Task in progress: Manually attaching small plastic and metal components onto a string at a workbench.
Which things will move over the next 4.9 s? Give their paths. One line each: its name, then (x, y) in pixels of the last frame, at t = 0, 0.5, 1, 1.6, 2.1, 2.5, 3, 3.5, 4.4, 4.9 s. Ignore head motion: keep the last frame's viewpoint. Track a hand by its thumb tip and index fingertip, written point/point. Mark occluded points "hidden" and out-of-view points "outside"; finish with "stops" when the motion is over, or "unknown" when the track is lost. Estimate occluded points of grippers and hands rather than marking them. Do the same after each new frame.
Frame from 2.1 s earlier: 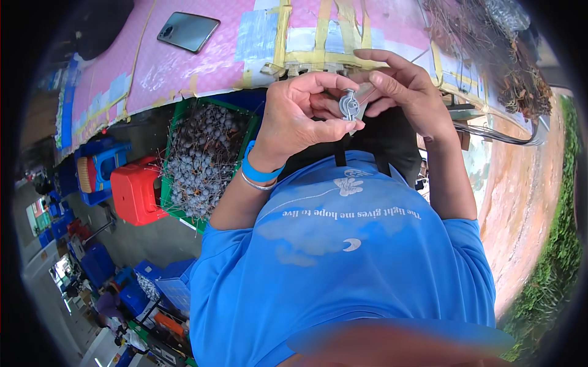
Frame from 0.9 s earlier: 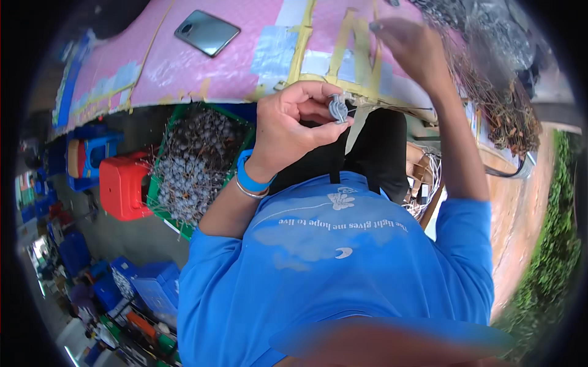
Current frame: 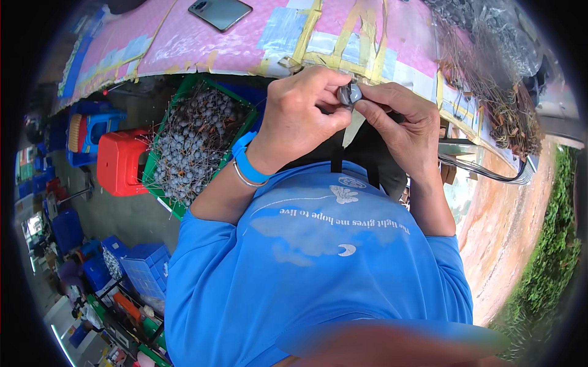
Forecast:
grey plastic base with string: (345, 95) (367, 83) (387, 80) (368, 109) (297, 102) hidden hidden hidden hidden hidden
grey plastic dome cap: (355, 93) (374, 85) (391, 79) (369, 108) (300, 101) hidden hidden hidden hidden hidden
grey plastic base: hidden hidden hidden hidden hidden hidden hidden outside (357, 83) (367, 105)
thin brown string with metal piece: hidden hidden hidden hidden hidden hidden hidden (422, 107) (385, 101) (383, 151)
left hand: (343, 107)/(346, 84) (354, 91)/(380, 67) (385, 97)/(392, 59) (354, 117)/(357, 98) (283, 112)/(277, 98) (162, 131)/(152, 116) outside outside (353, 83)/(364, 67) (362, 96)/(375, 93)
right hand: (364, 108)/(362, 90) (388, 86)/(379, 69) (405, 76)/(391, 63) (378, 121)/(376, 100) (337, 92)/(326, 84) (450, 105)/(454, 96) (457, 130)/(459, 127) (434, 110)/(438, 106) (373, 112)/(369, 106) (379, 104)/(374, 93)

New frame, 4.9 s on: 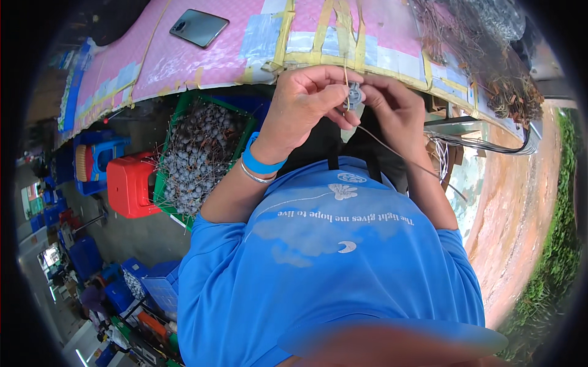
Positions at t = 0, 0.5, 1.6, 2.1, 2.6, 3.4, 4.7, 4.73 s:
grey plastic base: (354, 96) (358, 109) (333, 84) (337, 84) (333, 80) (333, 91) (356, 79) (357, 78)
thin brown string with metal piece: (377, 139) (370, 156) (367, 120) (372, 120) (353, 92) hidden (368, 108) (367, 108)
grey plastic dome cap: hidden hidden hidden hidden (346, 71) (343, 88) (360, 77) (361, 77)
left hand: (345, 87)/(359, 83) (354, 96)/(362, 94) (335, 101)/(336, 73) (339, 99)/(334, 71) (338, 97)/(331, 67) (335, 100)/(335, 78) (354, 97)/(359, 67) (356, 98)/(360, 68)
right hand: (367, 93)/(360, 83) (371, 77)/(355, 79) outside (394, 3)/(398, 1) (356, 79)/(353, 61) (353, 96)/(348, 83) (368, 72)/(349, 66) (368, 71)/(349, 67)

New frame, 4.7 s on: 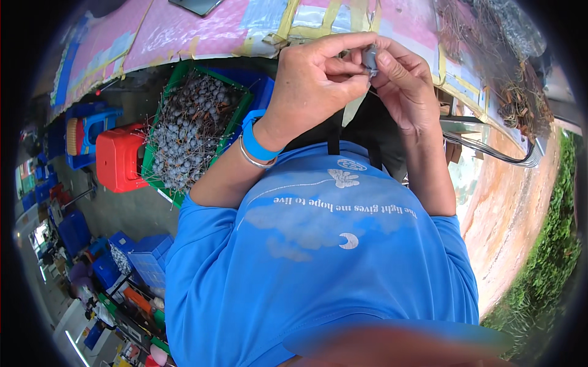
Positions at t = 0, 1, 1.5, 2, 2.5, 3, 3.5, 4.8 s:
grey plastic base: (367, 61) (308, 96) (164, 136) hidden hidden hidden hidden hidden
thin brown string with metal piece: (375, 95) (295, 154) (194, 154) hidden hidden hidden hidden hidden
grey plastic dome cap: (372, 61) (310, 96) (165, 135) hidden hidden hidden hidden hidden
grey plastic base: hidden hidden hidden hidden hidden outside (359, 93) (351, 62)
thin brown string with metal piece: hidden hidden hidden hidden hidden hidden (430, 52) (355, 92)
left hand: (363, 82)/(372, 51) (300, 107)/(299, 81) (165, 149)/(160, 141) (206, 35)/(197, 20) outside (319, 4)/outside (362, 100)/(371, 87) (340, 55)/(353, 49)
right hand: (381, 55)/(360, 48) (325, 100)/(313, 82) (307, 81)/(289, 58) (374, 73)/(363, 56) (447, 63)/(449, 57) (486, 67)/(487, 63) (429, 70)/(419, 59) (361, 105)/(363, 100)

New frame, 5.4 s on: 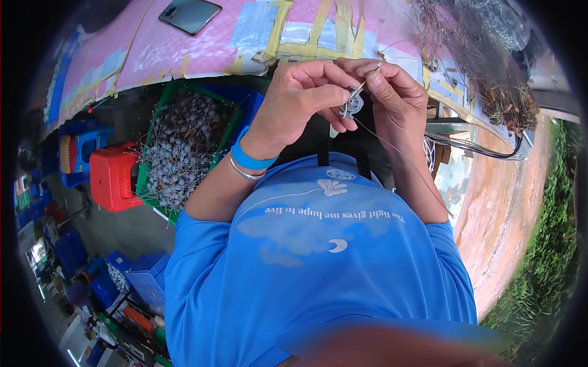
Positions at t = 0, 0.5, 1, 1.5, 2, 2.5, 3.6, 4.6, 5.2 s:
grey plastic base: (353, 104) (356, 86) (339, 76) (325, 87) (324, 108) (329, 80) (348, 77) (338, 95) (309, 91)
thin brown string with metal piece: (384, 142) (403, 140) (376, 99) (362, 116) (365, 138) (376, 102) hidden (350, 125) (320, 117)
grey plastic dome cap: hidden hidden hidden hidden hidden (391, 8) (354, 79) (341, 94) (311, 89)
left hand: (345, 91)/(356, 86) (352, 106)/(359, 68) (336, 93)/(341, 62) (325, 104)/(329, 75) (324, 127)/(328, 95) (334, 95)/(328, 66) (337, 90)/(355, 59) (329, 111)/(330, 85) (297, 102)/(299, 85)
right hand: (372, 76)/(360, 71) (359, 58)/(351, 61) outside outside outside (385, 12)/(388, 6) (363, 75)/(350, 63) (352, 106)/(349, 83) (344, 70)/(331, 68)

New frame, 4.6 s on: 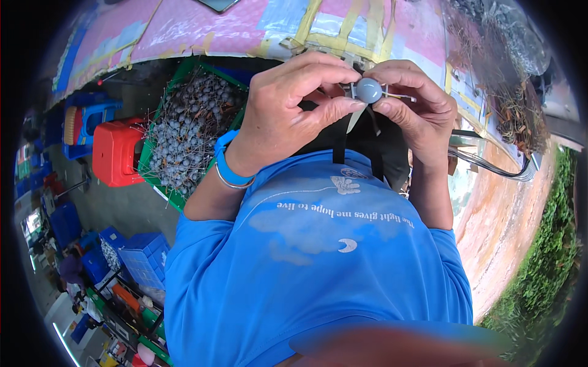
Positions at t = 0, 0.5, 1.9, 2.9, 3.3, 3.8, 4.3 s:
grey plastic base: (367, 91) (336, 83) hidden hidden hidden hidden hidden
thin brown string with metal piece: (375, 122) (344, 110) hidden hidden hidden hidden hidden
grey plastic dome cap: (369, 90) (338, 81) hidden hidden hidden hidden hidden
grey plastic base: hidden hidden outside (349, 86) (377, 117) (380, 102) (376, 91)
thin brown string with metal piece: hidden hidden (462, 67) (387, 65) (429, 100) (402, 75) (388, 70)
left hand: (355, 105)/(359, 79) (323, 92)/(327, 75) outside (351, 90)/(359, 74) (377, 123)/(385, 113) (383, 112)/(388, 96) (371, 91)/(379, 72)
right hand: (379, 104)/(379, 80) (373, 67)/(360, 64) (460, 80)/(465, 76) (403, 54)/(393, 49) (435, 117)/(428, 105) (418, 95)/(413, 86) (391, 102)/(390, 89)

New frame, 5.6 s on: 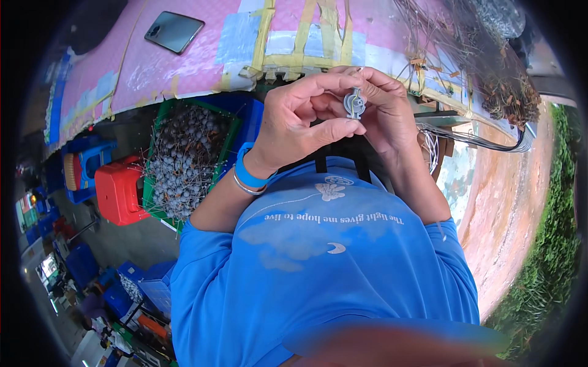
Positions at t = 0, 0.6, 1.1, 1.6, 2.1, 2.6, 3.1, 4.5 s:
grey plastic base: (355, 105) (336, 86) (325, 95) (324, 108) (322, 96) (328, 104) (346, 96) (272, 116)
thin brown string with metal piece: (356, 94) (374, 105) (362, 115) (364, 134) (358, 110) (358, 118) (357, 126) (295, 154)
grey plastic dome cap: hidden hidden hidden hidden (347, 63) (336, 101) (351, 95) (274, 114)
left hand: (355, 124)/(358, 86) (336, 105)/(338, 71) (326, 111)/(328, 81) (329, 126)/(327, 93) (329, 113)/(319, 80) (332, 116)/(329, 88) (342, 111)/(350, 76) (261, 139)/(251, 125)
right hand: (356, 78)/(347, 78) (417, 3)/outside outside (398, 15)/(400, 12) (356, 71)/(353, 56) (344, 111)/(340, 96) (361, 91)/(340, 79) (298, 98)/(285, 87)

